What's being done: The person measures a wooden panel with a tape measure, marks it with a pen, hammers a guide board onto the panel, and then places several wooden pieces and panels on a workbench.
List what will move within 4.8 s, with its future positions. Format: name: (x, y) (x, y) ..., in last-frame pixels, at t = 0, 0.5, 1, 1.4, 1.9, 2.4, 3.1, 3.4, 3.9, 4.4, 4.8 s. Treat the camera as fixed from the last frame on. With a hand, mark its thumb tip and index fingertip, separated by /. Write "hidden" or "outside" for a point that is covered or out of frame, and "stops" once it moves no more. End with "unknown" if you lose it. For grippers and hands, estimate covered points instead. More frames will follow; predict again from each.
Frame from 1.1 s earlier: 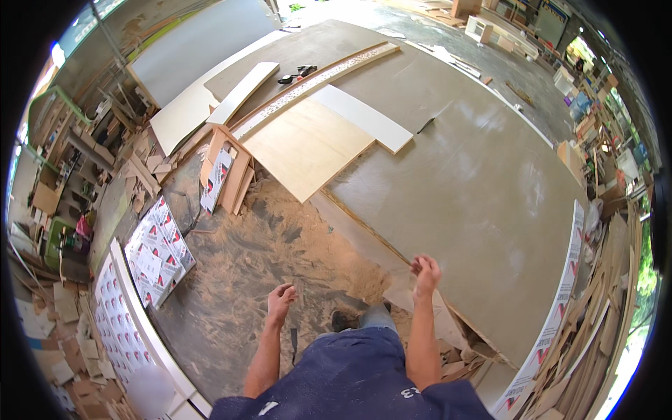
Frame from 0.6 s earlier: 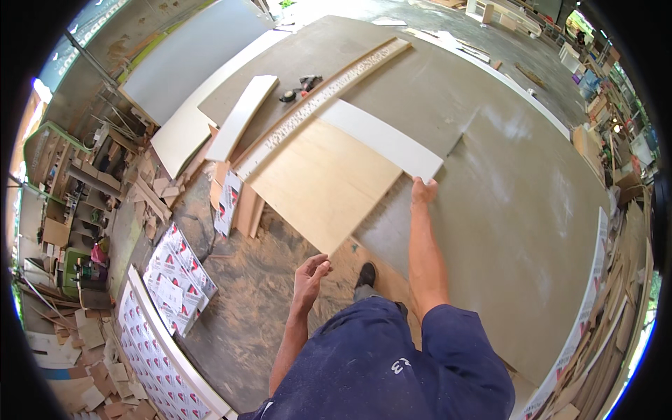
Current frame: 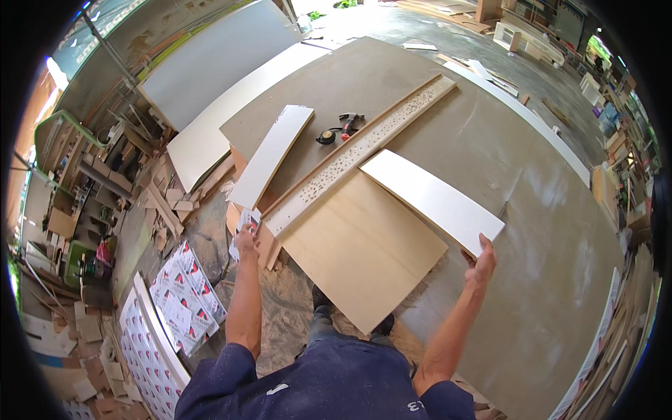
plain white board strip: (433, 197) (302, 140) (273, 155) (274, 144) (304, 165) (505, 342) (535, 373) (526, 373) (526, 373) (526, 373) hidden
white board strip with printed edge: (272, 154) (270, 157) (258, 148) (262, 140) (287, 148) (487, 317) (530, 359) (529, 361) (529, 361) (529, 361) hidden
light square plywood panel: (362, 250) (362, 250) (362, 250) (362, 250) (362, 250) (362, 250) (364, 248) (370, 249) (350, 229) (154, 236) (191, 273)
left hand: (251, 224)/(252, 227) (240, 192)/(248, 191) (247, 186)/(253, 188) (252, 189)/(261, 188) (260, 225)/(278, 221) (366, 334)/(376, 324) (311, 272)/(309, 271) (322, 272)/(325, 275) (309, 289)/(313, 274) (166, 272)/(162, 270) (195, 282)/(192, 283)
right hand: (481, 237)/(479, 235) (338, 233)/(353, 222) (260, 216)/(267, 229) (275, 173)/(280, 175) (297, 224)/(320, 203) (451, 368)/(466, 362) (526, 399)/(533, 400) (420, 325)/(416, 327) (393, 303)/(387, 297) (263, 275)/(262, 281) (277, 247)/(276, 253)

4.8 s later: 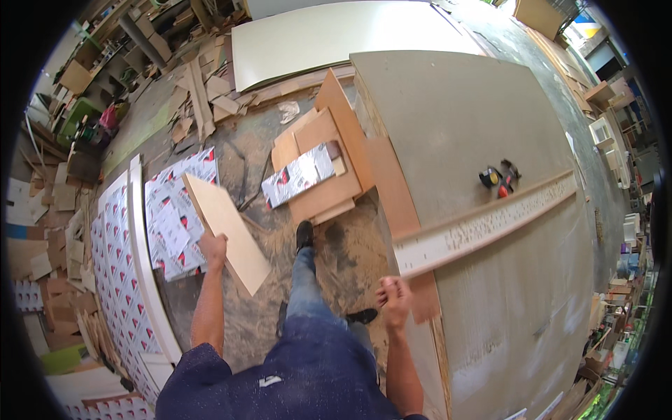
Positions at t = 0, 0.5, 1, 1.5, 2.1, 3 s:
light square plywood panel: (227, 231) (255, 185) (264, 155) (235, 91) (323, 107) (317, 145)
stack of wooden offcut panels: (313, 171) (313, 171) (318, 158) (306, 155) (305, 167) (303, 165)
left hand: (224, 237)/(219, 235) (252, 196)/(249, 196) (252, 172)/(249, 171) (201, 80)/(201, 82) (321, 88)/(314, 87) (319, 140)/(315, 120)
right hand: (389, 280)/(381, 284) (349, 198)/(362, 191) (349, 184)/(365, 177) (324, 187)/(333, 180) (313, 189)/(323, 178) (310, 189)/(318, 181)

